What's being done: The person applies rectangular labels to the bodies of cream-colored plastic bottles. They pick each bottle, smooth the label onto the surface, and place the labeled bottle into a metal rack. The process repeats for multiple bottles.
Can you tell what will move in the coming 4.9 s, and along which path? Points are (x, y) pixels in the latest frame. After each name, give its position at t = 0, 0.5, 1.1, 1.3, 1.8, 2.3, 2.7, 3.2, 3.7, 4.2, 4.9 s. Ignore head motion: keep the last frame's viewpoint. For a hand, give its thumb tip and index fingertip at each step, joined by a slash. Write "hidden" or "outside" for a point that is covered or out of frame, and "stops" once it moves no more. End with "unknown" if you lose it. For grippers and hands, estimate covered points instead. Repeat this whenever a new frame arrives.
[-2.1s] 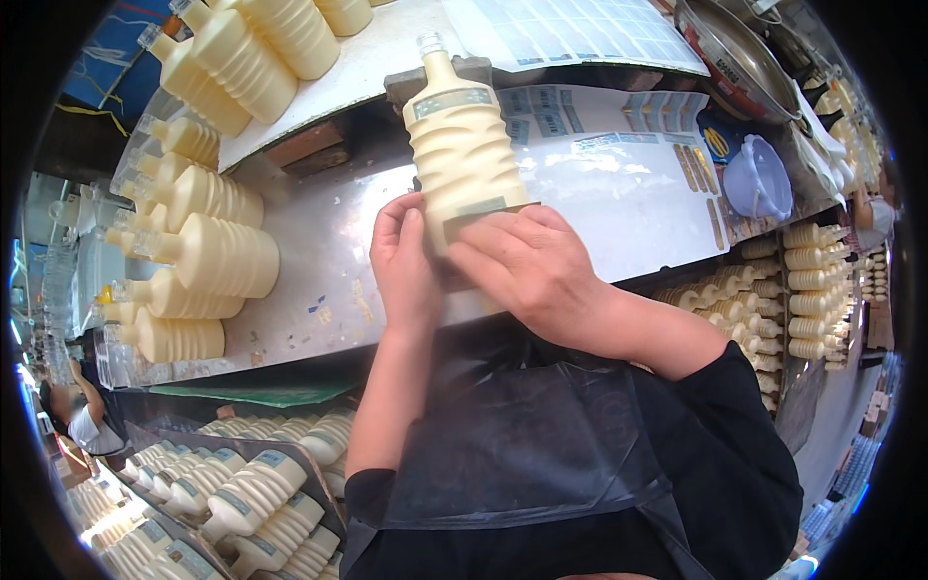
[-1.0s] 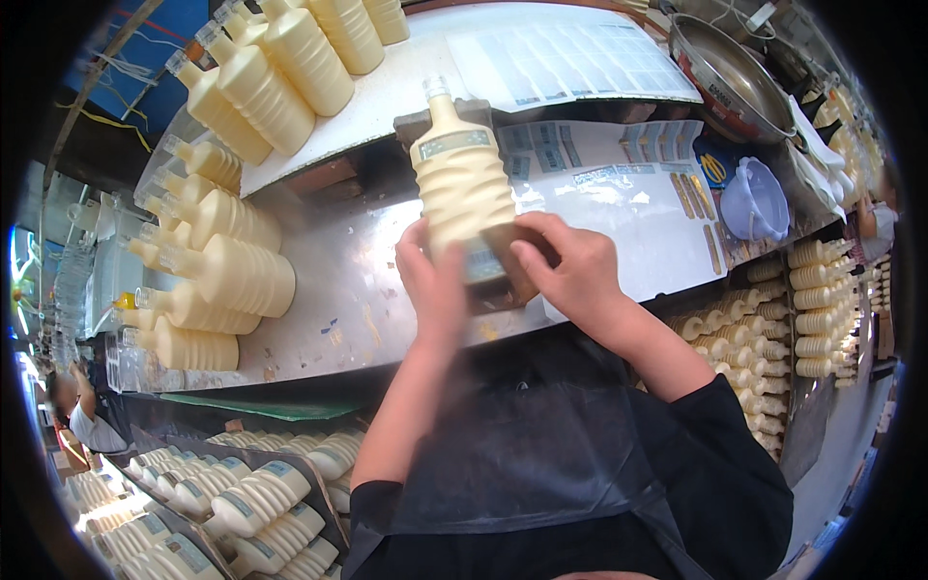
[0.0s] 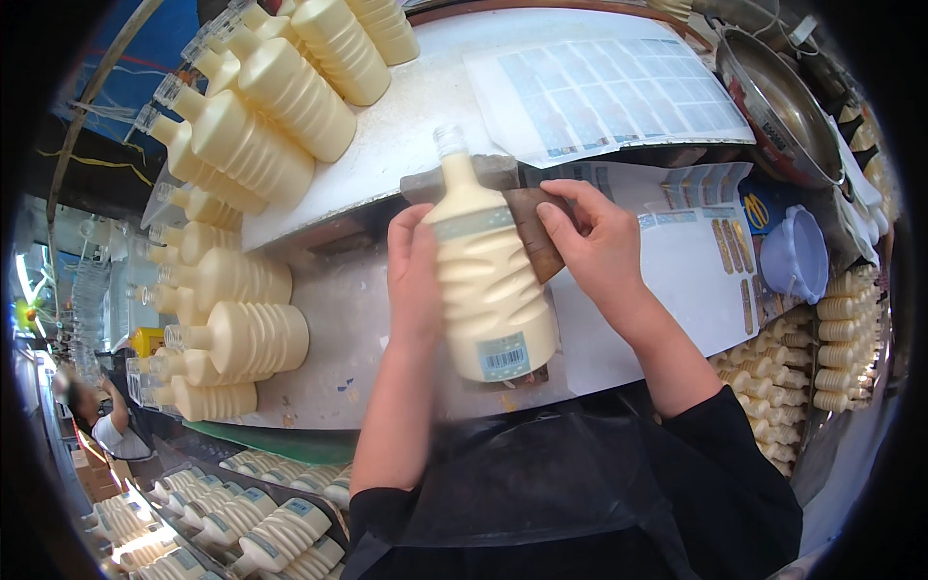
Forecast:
cream plastic bottle with blue labels: (487, 275) (443, 318) (444, 360) (441, 454) hidden hidden hidden hidden hidden hidden hidden
cream plastic bottle: (254, 149) (254, 149) (254, 149) (254, 149) (254, 149) (254, 149) (254, 149) (254, 149) (256, 149) (290, 225) (477, 256)
brown flat scraper: (536, 232) (482, 314) (470, 319) (510, 236) (473, 226) (464, 223) (471, 235) (539, 207) (578, 272) (595, 304) (586, 325)
left hand: (426, 224)/(432, 211) (375, 244)/(385, 219) (355, 313)/(363, 296) (414, 426)/(374, 390) unknown
right hand: (545, 211)/(547, 192) (512, 331)/(496, 323) (472, 301)/(452, 272) (511, 201)/(493, 184) (474, 181)/(450, 168) (463, 186)/(444, 176) (470, 201)/(453, 189) (523, 202)/(491, 174) (589, 260)/(565, 235) (564, 256)/(546, 259) (557, 262)/(550, 231)

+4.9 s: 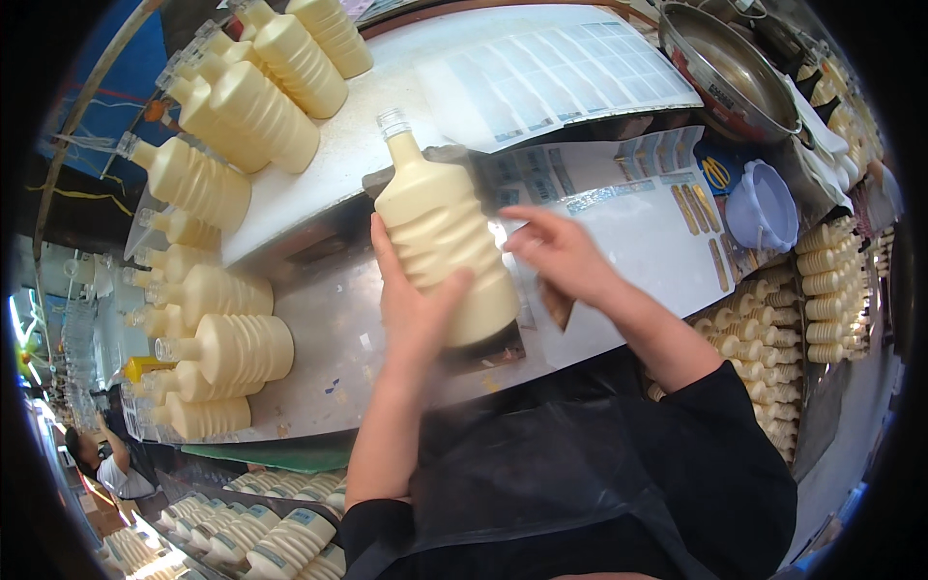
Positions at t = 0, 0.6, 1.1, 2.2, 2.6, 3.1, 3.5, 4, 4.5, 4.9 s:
cream plastic bottle: (442, 246) (435, 264) (433, 259) (433, 256) (430, 257) (454, 255) stops
brown flat scraper: (555, 299) (683, 274) (626, 265) (688, 290) (666, 352) (678, 362) (643, 382) (551, 306) (511, 256) (511, 257)
gold label strip: (684, 209) (684, 209) (684, 209) (682, 208) (670, 263) (681, 297) (594, 281) (461, 250) (427, 211) (426, 213)
narrow blue label strip: (586, 199) (586, 199) (586, 196) (615, 248) stops
left hand: (465, 271)/(377, 218) (446, 287)/(371, 239) (436, 295)/(374, 255) (428, 286)/(378, 250) (425, 287)/(376, 251) (533, 319)/(523, 296) (581, 294)/(583, 279) (444, 252)/(436, 260) (405, 219)/(400, 235) (399, 225)/(388, 225)
right hand: (518, 241)/(510, 215) (666, 217)/(666, 215) (620, 216)/(610, 197) (695, 250)/(691, 227) (668, 317)/(666, 285) (671, 318)/(671, 312) (618, 309)/(591, 280) (498, 242)/(493, 247) (461, 190)/(473, 203) (456, 195)/(470, 202)

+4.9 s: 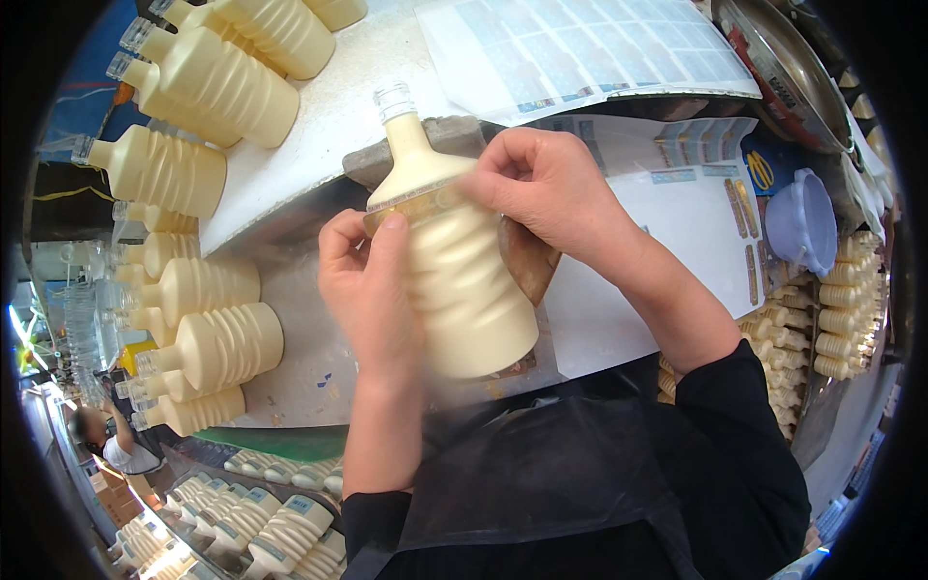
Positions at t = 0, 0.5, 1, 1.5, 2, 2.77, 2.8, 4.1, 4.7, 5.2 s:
left hand: (391, 218)/(378, 217) (413, 194)/(387, 180) stops
right hand: (464, 181)/(482, 189) (457, 190)/(472, 177) (465, 189)/(472, 166) (461, 190)/(464, 166) (461, 194)/(466, 165) (464, 185)/(469, 171) (464, 186)/(469, 171) (471, 168)/(461, 165) stops

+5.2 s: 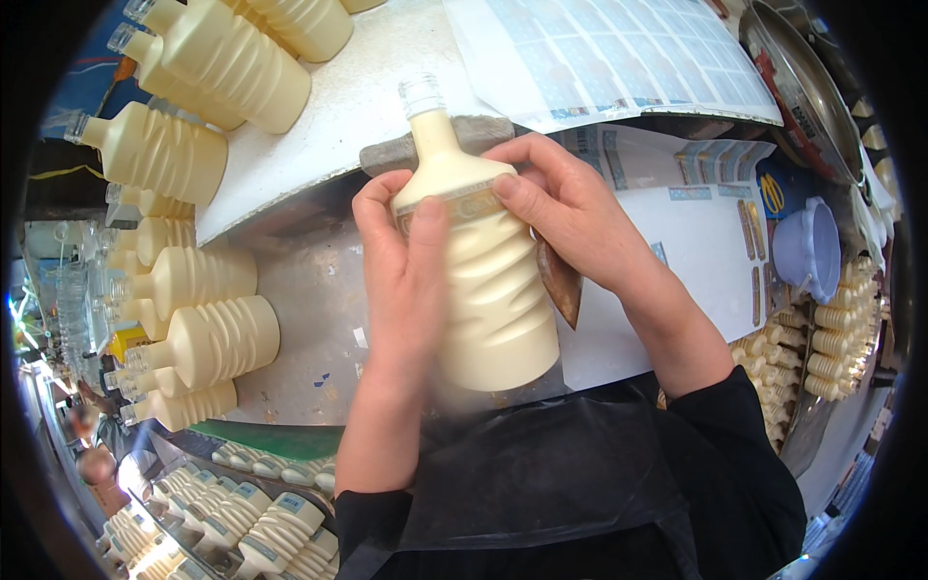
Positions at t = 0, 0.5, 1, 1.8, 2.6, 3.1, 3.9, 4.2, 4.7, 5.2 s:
brown flat scraper: (560, 283) (520, 206) (534, 212) (544, 290) (545, 276) (543, 282) (538, 283) (542, 283) (544, 280) (554, 270)
left hand: (429, 198)/(409, 179) (428, 197)/(408, 179) (381, 202)/(409, 180) (398, 192)/(428, 189) (358, 205)/(417, 181) (407, 192)/(422, 183) (389, 191)/(415, 180) (404, 201)/(409, 184) (388, 195)/(414, 184) (393, 197)/(413, 183)
right hand: (496, 178)/(486, 166) (540, 183)/(529, 142) (556, 213)/(543, 197) (475, 197)/(510, 170) (479, 188)/(512, 174) (483, 192)/(511, 176) (472, 198)/(515, 177) (475, 196)/(515, 178) (489, 189)/(513, 176) (503, 166)/(491, 171)

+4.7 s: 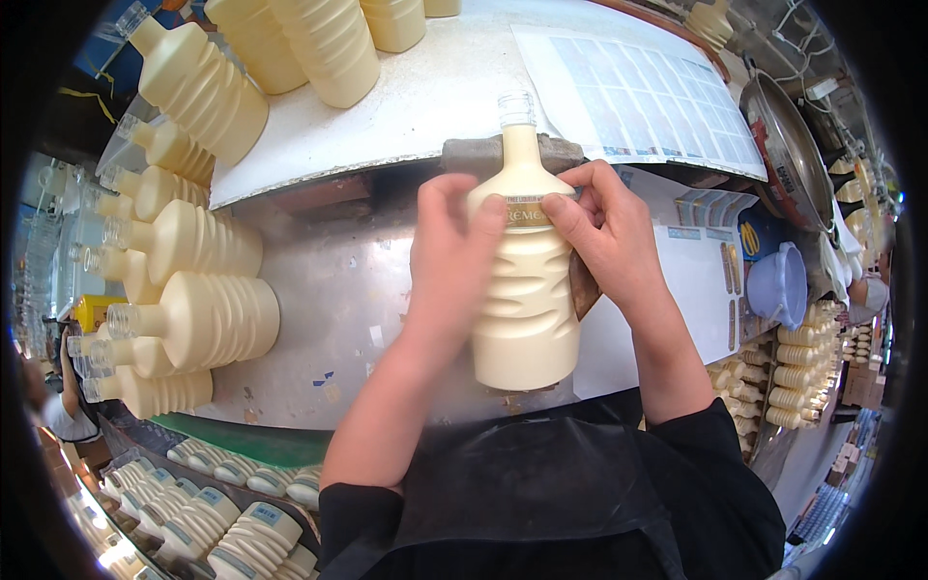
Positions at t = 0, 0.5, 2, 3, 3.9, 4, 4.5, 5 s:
brown flat scraper: (583, 287) (589, 280) (511, 253) (514, 148) (539, 133) (512, 131) (577, 159) (566, 160)
left hand: (456, 189)/(471, 186) (465, 191)/(473, 185) (448, 191)/(477, 185) (484, 199)/(473, 191) (451, 200)/(484, 186) (447, 197)/(485, 183) (484, 198)/(476, 192) (533, 281)/(476, 192)
right hand: (549, 201)/(562, 195) (563, 184)/(542, 188) (552, 268)/(550, 245) (539, 163)/(538, 118) (538, 153)/(546, 106) (528, 152)/(531, 107) (583, 165)/(592, 128) (581, 167)/(589, 126)

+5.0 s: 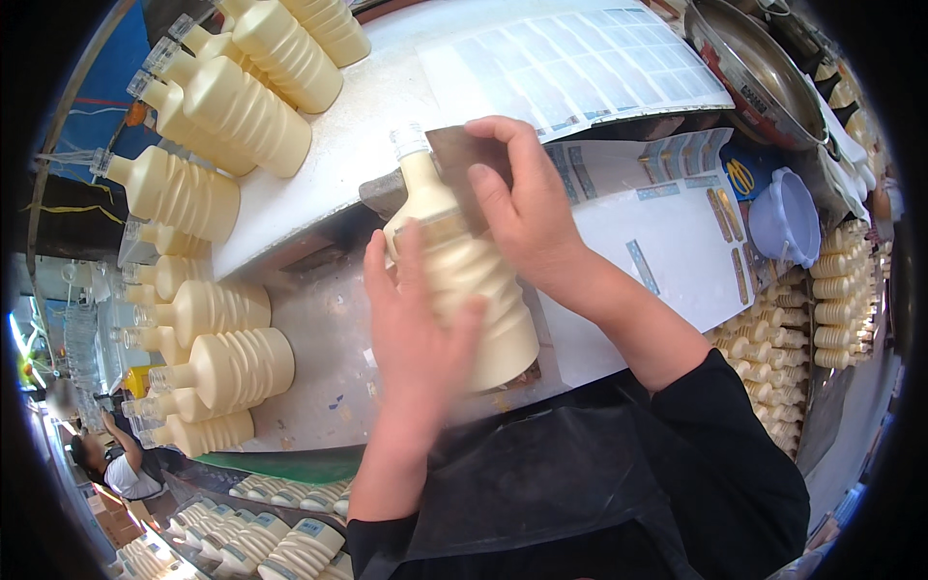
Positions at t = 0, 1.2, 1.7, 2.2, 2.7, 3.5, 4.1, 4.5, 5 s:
cream plastic bottle: (464, 278) (459, 279) (457, 278) (449, 281) (444, 282) (440, 279) (435, 279) (459, 279) (459, 279)
brown flat scraper: (467, 167) (407, 165) (546, 170) (617, 279) (659, 255) (640, 276) (675, 384) (679, 364) (649, 429)
gold label strip: (435, 229) hidden (436, 224) (425, 230) (420, 228) (414, 227) (413, 221) (436, 218) (436, 218)
pale blue label strip: (657, 191) (657, 191) (657, 191) (657, 191) (641, 190) (615, 218) (621, 213) stops
blue label with gold seal: (702, 181) (702, 181) (702, 181) (702, 181) (702, 181) (702, 181) (680, 269) (687, 304) (614, 369)
left hand: (468, 288)/(394, 224) (493, 300)/(396, 232) (470, 309)/(392, 248) (452, 320)/(392, 271) (445, 318)/(388, 274) (439, 319)/(383, 275) (431, 312)/(377, 272) (451, 354)/(431, 325) (588, 350)/(589, 334)
right hand: (484, 168)/(482, 126) (421, 191)/(415, 148) (561, 163)/(549, 135) (600, 224)/(595, 216) (663, 201)/(656, 180) (644, 226)/(628, 197) (679, 335)/(682, 293) (679, 340)/(684, 319) (619, 368)/(586, 340)

